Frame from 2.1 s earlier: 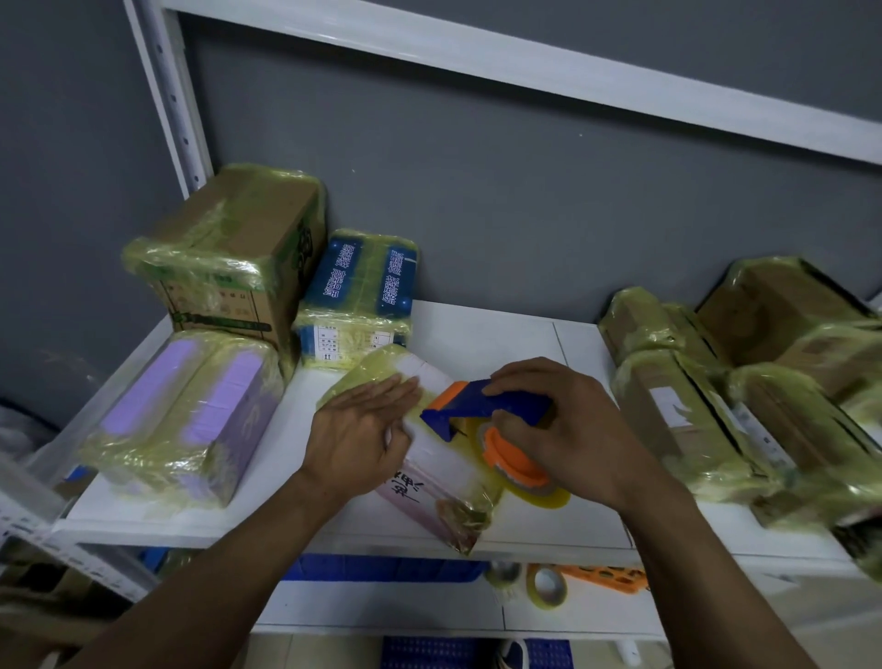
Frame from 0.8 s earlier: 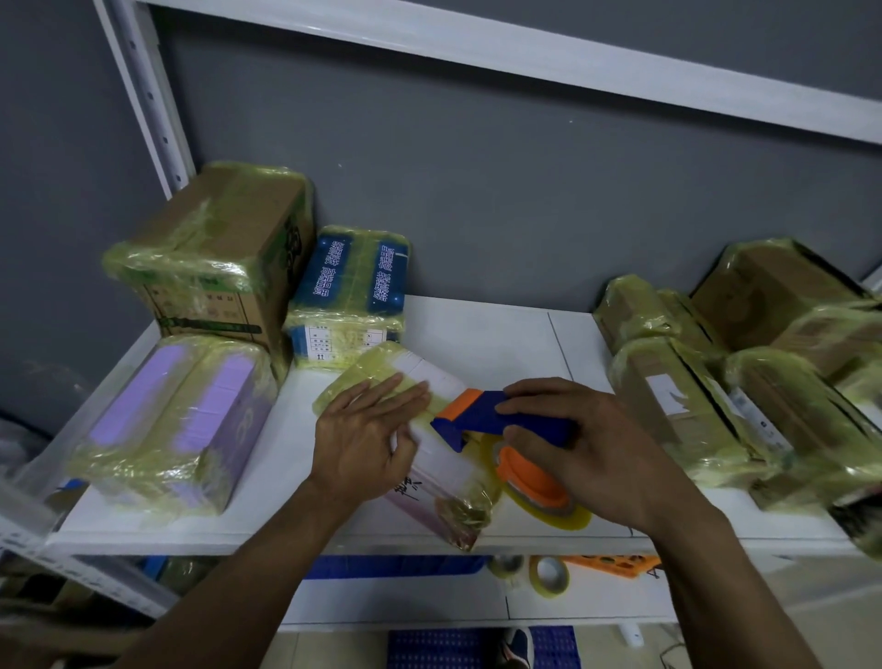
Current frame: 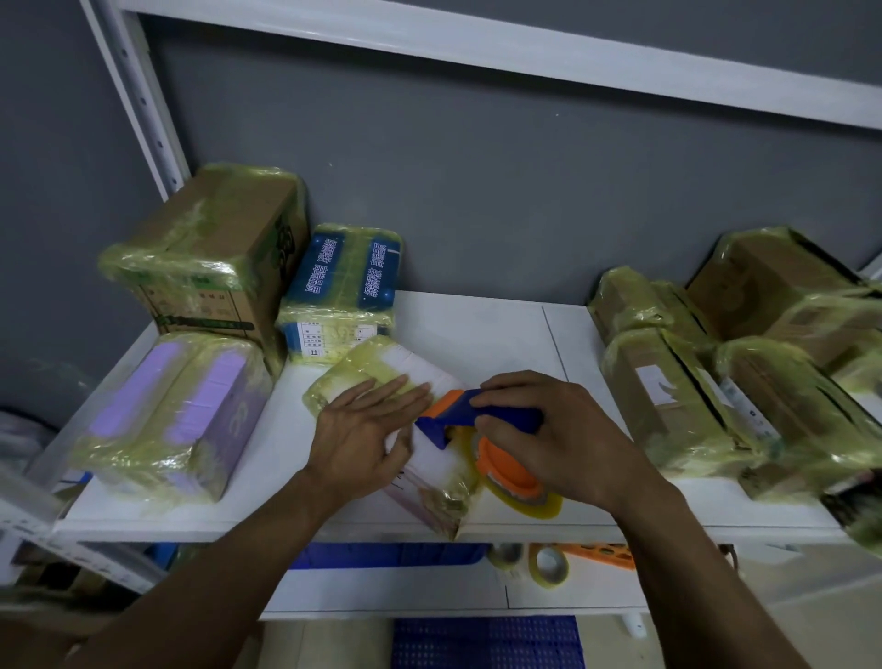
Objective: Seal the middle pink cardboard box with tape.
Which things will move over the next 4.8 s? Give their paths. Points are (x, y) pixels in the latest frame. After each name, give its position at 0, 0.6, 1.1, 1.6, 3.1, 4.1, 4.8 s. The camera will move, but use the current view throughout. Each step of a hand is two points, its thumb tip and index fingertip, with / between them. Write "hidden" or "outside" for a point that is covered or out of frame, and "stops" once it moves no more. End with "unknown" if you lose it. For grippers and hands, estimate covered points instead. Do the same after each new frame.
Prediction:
pink cardboard box: (411, 439) (424, 437) (423, 438) (430, 441) (445, 437) stops
blue and orange tape dispenser: (493, 436) (531, 458) (545, 473) (563, 489) (591, 551) (611, 584) (625, 603)
left hand: (406, 430)/(429, 398) (414, 429)/(438, 390) (430, 439)/(455, 407) (446, 449)/(470, 408) (493, 461)/(498, 441) (525, 476)/(497, 441) (512, 466)/(501, 438)
right hand: (481, 424)/(468, 406) (522, 452)/(506, 430) (542, 472)/(520, 444) (559, 492)/(545, 457) (569, 559)/(567, 475) (595, 586)/(597, 515) (606, 603)/(619, 528)

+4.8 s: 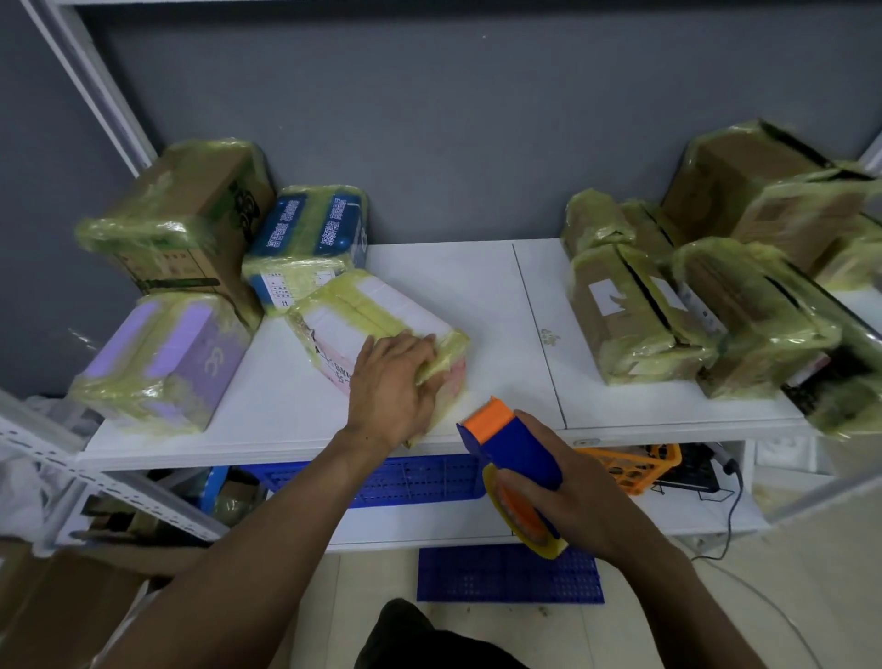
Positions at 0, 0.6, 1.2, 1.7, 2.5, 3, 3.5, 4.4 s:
pink cardboard box: (378, 349) (379, 345) (378, 341) (379, 343) (451, 335) (451, 319) (462, 319) (462, 319)
blue and orange tape dispenser: (515, 465) (489, 446) (487, 435) (492, 436) (542, 450) (554, 404) (549, 393) (525, 424)
left hand: (441, 373)/(433, 351) (441, 381)/(432, 349) (432, 382)/(434, 355) (434, 389)/(435, 359) (490, 378)/(499, 339) (464, 380)/(469, 330) (461, 350)/(474, 343) (463, 377)/(479, 372)
right hand: (498, 467)/(513, 405) (460, 439)/(460, 407) (454, 425)/(457, 403) (456, 437)/(467, 407) (517, 434)/(538, 422) (546, 408)/(553, 398) (545, 412)/(543, 363) (525, 443)/(521, 419)

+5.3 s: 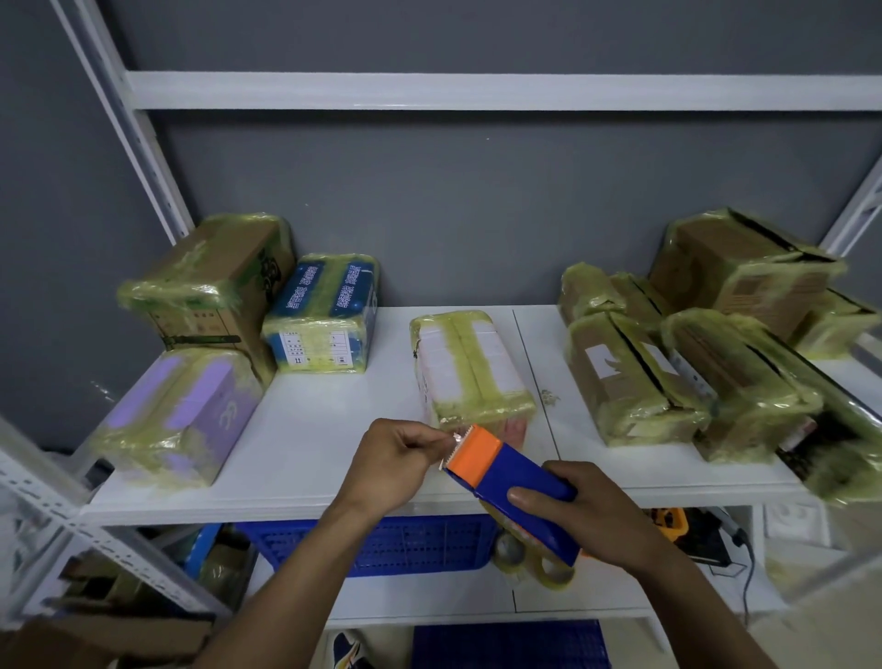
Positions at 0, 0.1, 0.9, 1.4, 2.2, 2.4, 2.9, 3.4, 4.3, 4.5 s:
blue and orange tape dispenser: (515, 488) (514, 485) (511, 431) (504, 422) (505, 422) (506, 422) (506, 424) (550, 419) (539, 428) (535, 430)
left hand: (445, 441)/(458, 439) (445, 442)/(459, 440) (402, 416)/(399, 406) (415, 423)/(416, 414) (434, 426)/(432, 402) (434, 433)/(431, 398) (444, 432)/(442, 403) (436, 431)/(444, 400) (447, 439)/(458, 415) (439, 435)/(452, 412)
right hand: (512, 491)/(536, 511) (512, 487)/(540, 506) (485, 429)/(530, 422) (470, 428)/(519, 399) (476, 427)/(521, 406) (477, 426)/(523, 408) (480, 426)/(522, 412) (517, 422)/(566, 403) (508, 431)/(552, 418) (507, 434)/(550, 423)

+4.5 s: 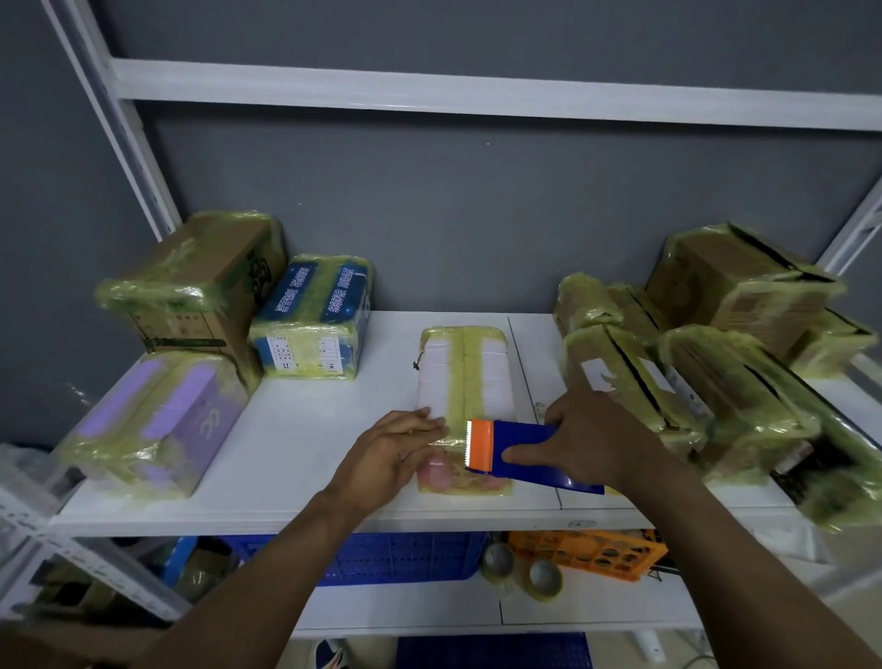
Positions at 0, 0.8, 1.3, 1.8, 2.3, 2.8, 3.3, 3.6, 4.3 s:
pink cardboard box: (464, 404) (458, 415) (452, 414) (439, 412) (441, 412) (432, 413) stops
blue and orange tape dispenser: (529, 452) (540, 474) (525, 474) (540, 478) (540, 479) (520, 491) (534, 498) (535, 498) (531, 505)
left hand: (429, 451)/(443, 428) (446, 481)/(458, 450) (435, 470)/(448, 448) (413, 472)/(442, 438) (446, 473)/(464, 443) (411, 455)/(423, 441) (429, 477)/(439, 453) (418, 467)/(429, 446) (453, 482)/(441, 457)
right hand: (500, 456)/(545, 444) (507, 475)/(554, 471) (496, 475)/(540, 468) (507, 474)/(553, 469) (507, 475)/(557, 479) (493, 485)/(540, 492) (503, 491)/(551, 497) (510, 494)/(558, 507) (504, 499)/(558, 512)

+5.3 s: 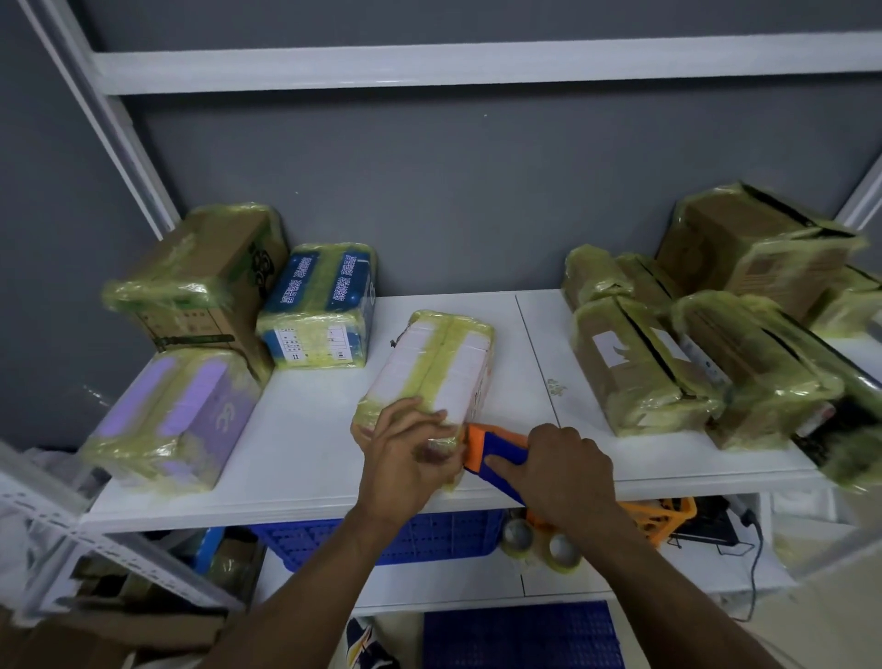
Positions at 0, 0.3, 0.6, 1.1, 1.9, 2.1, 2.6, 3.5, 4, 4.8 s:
pink cardboard box: (429, 390) (435, 390) (435, 388) (461, 395) (459, 374) (478, 379) (471, 381) stops
blue and orange tape dispenser: (513, 463) (528, 453) (536, 449) (549, 418) (601, 418) (583, 429) (538, 454) (516, 474) (507, 475) (501, 475)
left hand: (464, 455)/(453, 433) (468, 457)/(446, 413) (477, 434)/(415, 379) (445, 444)/(433, 370) (525, 420)/(509, 368) (517, 441)/(508, 380) (440, 447)/(440, 403) (442, 439)/(452, 441) (434, 442)/(444, 442) (404, 434)/(411, 432)
right hand: (486, 451)/(531, 454) (506, 437)/(553, 451) (529, 435)/(566, 464) (546, 405)/(588, 447) (597, 404)/(635, 456) (580, 417)/(617, 460) (537, 436)/(551, 468) (512, 463)/(531, 484) (504, 465)/(525, 484) (491, 470)/(512, 482)

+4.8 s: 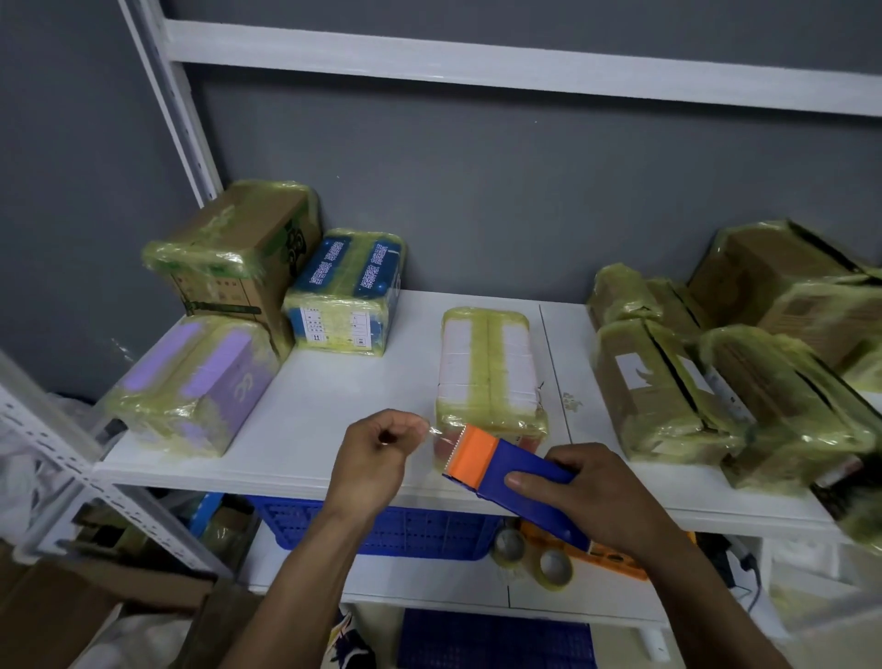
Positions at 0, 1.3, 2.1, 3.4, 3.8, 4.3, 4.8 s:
blue and orange tape dispenser: (515, 481) (503, 440) (506, 431) (526, 437) (543, 441) (543, 436) (554, 437)
left hand: (419, 427)/(428, 427) (395, 407)/(400, 410) (430, 411)/(436, 414) (457, 435)/(463, 406) (460, 439)/(470, 405) (465, 432)/(462, 391) (465, 431)/(472, 406)
right hand: (506, 475)/(526, 490) (466, 432)/(531, 434) (468, 422)/(532, 415) (495, 431)/(551, 433) (509, 432)/(566, 433) (509, 429)/(567, 433) (525, 429)/(576, 428)

